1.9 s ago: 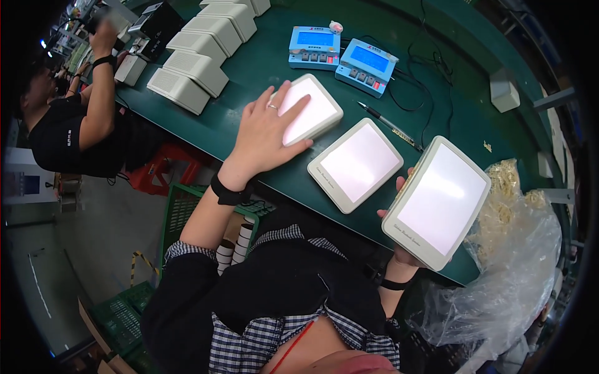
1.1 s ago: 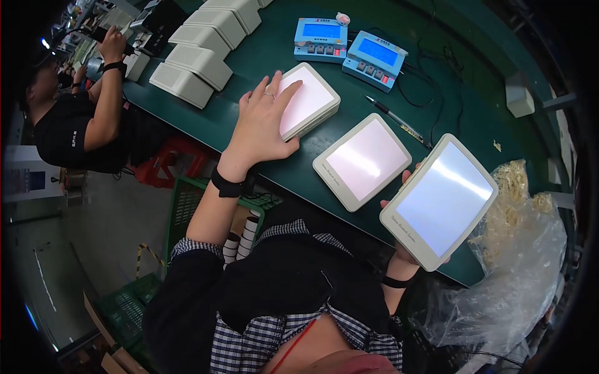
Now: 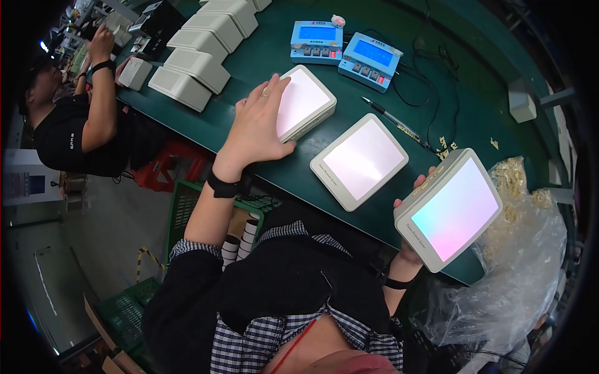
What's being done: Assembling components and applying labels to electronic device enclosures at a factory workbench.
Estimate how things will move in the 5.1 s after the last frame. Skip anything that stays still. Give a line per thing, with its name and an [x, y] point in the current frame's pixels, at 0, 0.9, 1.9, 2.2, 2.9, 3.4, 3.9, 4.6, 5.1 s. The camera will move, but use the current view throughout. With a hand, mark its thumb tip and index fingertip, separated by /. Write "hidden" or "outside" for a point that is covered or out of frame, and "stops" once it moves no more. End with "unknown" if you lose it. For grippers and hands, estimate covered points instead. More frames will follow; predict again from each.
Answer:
cream speaker with light panel: [449, 209] [440, 202] [438, 201] [438, 203] [455, 191] [522, 100] [483, 58] [517, 88] [517, 88]
cream speaker with light panel: [299, 103] [299, 103] [298, 104] [298, 104] [285, 106] [280, 102] [276, 107] [242, 67] [362, 90]
right hand: [471, 229]/[454, 174] [460, 238]/[449, 197] [450, 239]/[445, 206] [451, 239]/[446, 206] [466, 239]/[463, 197] [528, 102]/[526, 98] [477, 51]/[490, 48] [328, 182]/[333, 95] [336, 179]/[318, 152]

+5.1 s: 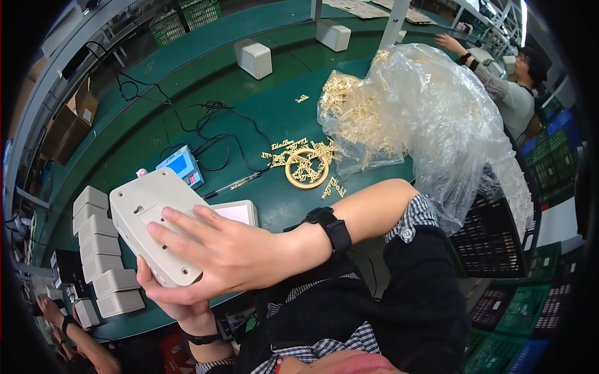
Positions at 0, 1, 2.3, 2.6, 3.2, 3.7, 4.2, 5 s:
cream speaker with light panel: [161, 224] [252, 52] [271, 54] [270, 53] [280, 53] [265, 60] [239, 88] [239, 88]
cream speaker with light panel: hidden hidden [137, 281] [150, 267] [165, 257] [162, 258] [159, 273] [180, 253]
cream speaker with light panel: hidden hidden [153, 302] [166, 291] [185, 278] [188, 277] [194, 286] [195, 284]
left hand: [139, 271]/[140, 239] [269, 265]/[224, 218] [127, 285]/[116, 298] [143, 268]/[124, 280] [170, 278]/[154, 284] [196, 275]/[152, 257] [220, 313]/[157, 277] [211, 290]/[180, 252]
right hand: [194, 281]/[157, 286] [249, 60]/[257, 39] [258, 57]/[276, 41] [271, 47]/[280, 33] [278, 52]/[279, 40] [252, 61]/[250, 40] [240, 313]/[192, 262] [256, 180]/[221, 164]

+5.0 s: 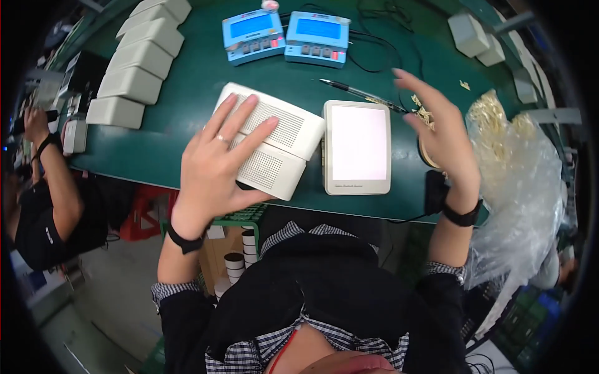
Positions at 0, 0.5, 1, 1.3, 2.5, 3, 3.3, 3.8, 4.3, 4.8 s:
cream speaker with light panel: [271, 122] [272, 129] [275, 129] [262, 133] [262, 133] [262, 133] [258, 130] [261, 129] [264, 128] [256, 134]
cream speaker with light panel: [262, 168] [301, 170] [303, 172] [297, 174] stops
gold script logo badge: hidden hidden hidden [386, 115] [251, 94] [264, 125] [263, 128] [264, 129] stops
left hand: [271, 185]/[275, 121] [302, 190]/[290, 127] [276, 202]/[258, 157] [237, 166]/[214, 130] [280, 135]/[266, 99] [230, 127]/[223, 106] [261, 125]/[259, 99] unknown
right hand: [411, 118]/[398, 74] [429, 121]/[430, 113] [444, 114]/[445, 111] [396, 118]/[393, 101] [285, 107]/[270, 98] [293, 121]/[273, 117] [286, 120]/[272, 117] [284, 123]/[274, 120] [285, 124]/[279, 114] [292, 128]/[281, 117]

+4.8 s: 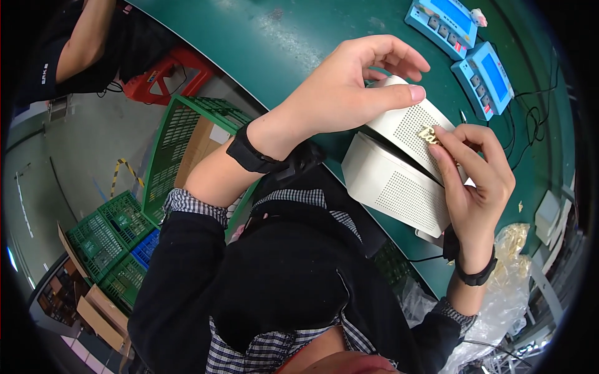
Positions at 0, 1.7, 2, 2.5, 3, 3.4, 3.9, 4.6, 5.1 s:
gold script logo badge: [436, 143] [425, 137] [428, 141] [428, 141] [428, 141] [428, 141] [428, 141] [427, 136] [424, 135]
gold script logo badge: hidden hidden hidden hidden hidden hidden [454, 238] [413, 196] [410, 194]
left hand: [417, 96]/[423, 71] [406, 114]/[404, 85] [354, 65]/[358, 30] [331, 82]/[332, 42] unknown
right hand: [435, 147]/[441, 132] [445, 135]/[444, 114] [495, 194]/[499, 191] [488, 200]/[498, 195] [490, 203]/[497, 198] [504, 227]/[507, 221] [474, 244]/[482, 234] [432, 203]/[438, 195] [432, 201]/[440, 189]

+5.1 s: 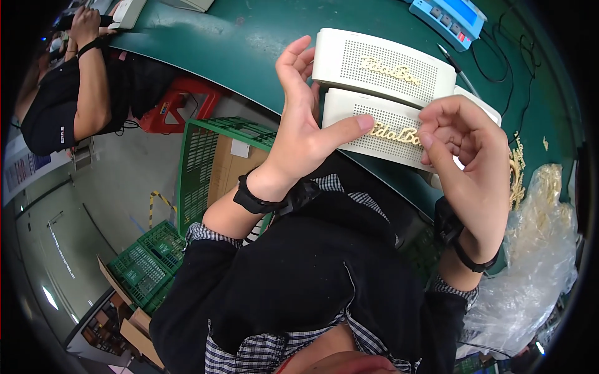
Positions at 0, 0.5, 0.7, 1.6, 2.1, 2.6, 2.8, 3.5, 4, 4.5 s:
cream speaker with light panel: [384, 129] [380, 130] [382, 133] [378, 128] [379, 131] [380, 129] [379, 128] [385, 124] [382, 151] [386, 142]
gold script logo badge: [395, 134] [392, 137] [396, 139] [388, 139] [396, 140] [394, 138] [395, 138] [395, 131] [393, 164] [396, 155]
left hand: [375, 122]/[307, 40] [374, 129]/[303, 43] [373, 131]/[307, 41] [360, 137]/[306, 51] [371, 130]/[314, 45] [369, 128]/[309, 45] [370, 131]/[312, 43] [379, 120]/[322, 46] [368, 151]/[327, 92] [354, 150]/[355, 140]
right hand: [422, 135]/[425, 119] [407, 150]/[409, 132] [417, 142]/[418, 127] [402, 149]/[405, 132] [405, 152]/[407, 132] [401, 153]/[402, 133] [398, 153]/[401, 130] [405, 128]/[416, 110] [395, 163]/[414, 142] [395, 159]/[417, 128]

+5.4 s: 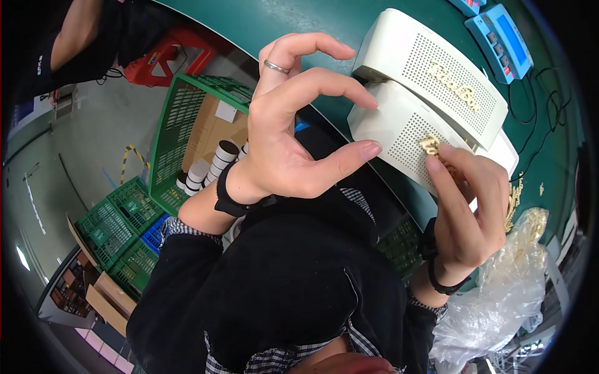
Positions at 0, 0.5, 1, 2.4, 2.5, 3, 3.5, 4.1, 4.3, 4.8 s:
cream speaker with light panel: [435, 79] [435, 79] [435, 79] [435, 74] [432, 74] [432, 62] [435, 58] [418, 87] [381, 62] [359, 117]
cream speaker with light panel: [415, 140] [413, 139] [411, 139] [429, 148] [426, 148] [429, 132] [418, 128] [372, 165] [366, 160] [398, 181]
gold script logo badge: [454, 87] [454, 87] [454, 87] [450, 83] [447, 82] [443, 70] [447, 68] [372, 102] hidden hidden
gold script logo badge: [440, 154] [438, 156] [436, 158] [428, 156] [425, 153] [432, 135] [419, 120] [340, 154] hidden hidden
right hand: [431, 186]/[434, 156] [432, 180]/[427, 152] [429, 177]/[425, 154] [440, 155]/[492, 130] [440, 158]/[492, 133] [444, 140]/[485, 116] [436, 124]/[480, 109] [476, 163]/[489, 117] [388, 156]/[461, 86] [338, 177]/[440, 130]

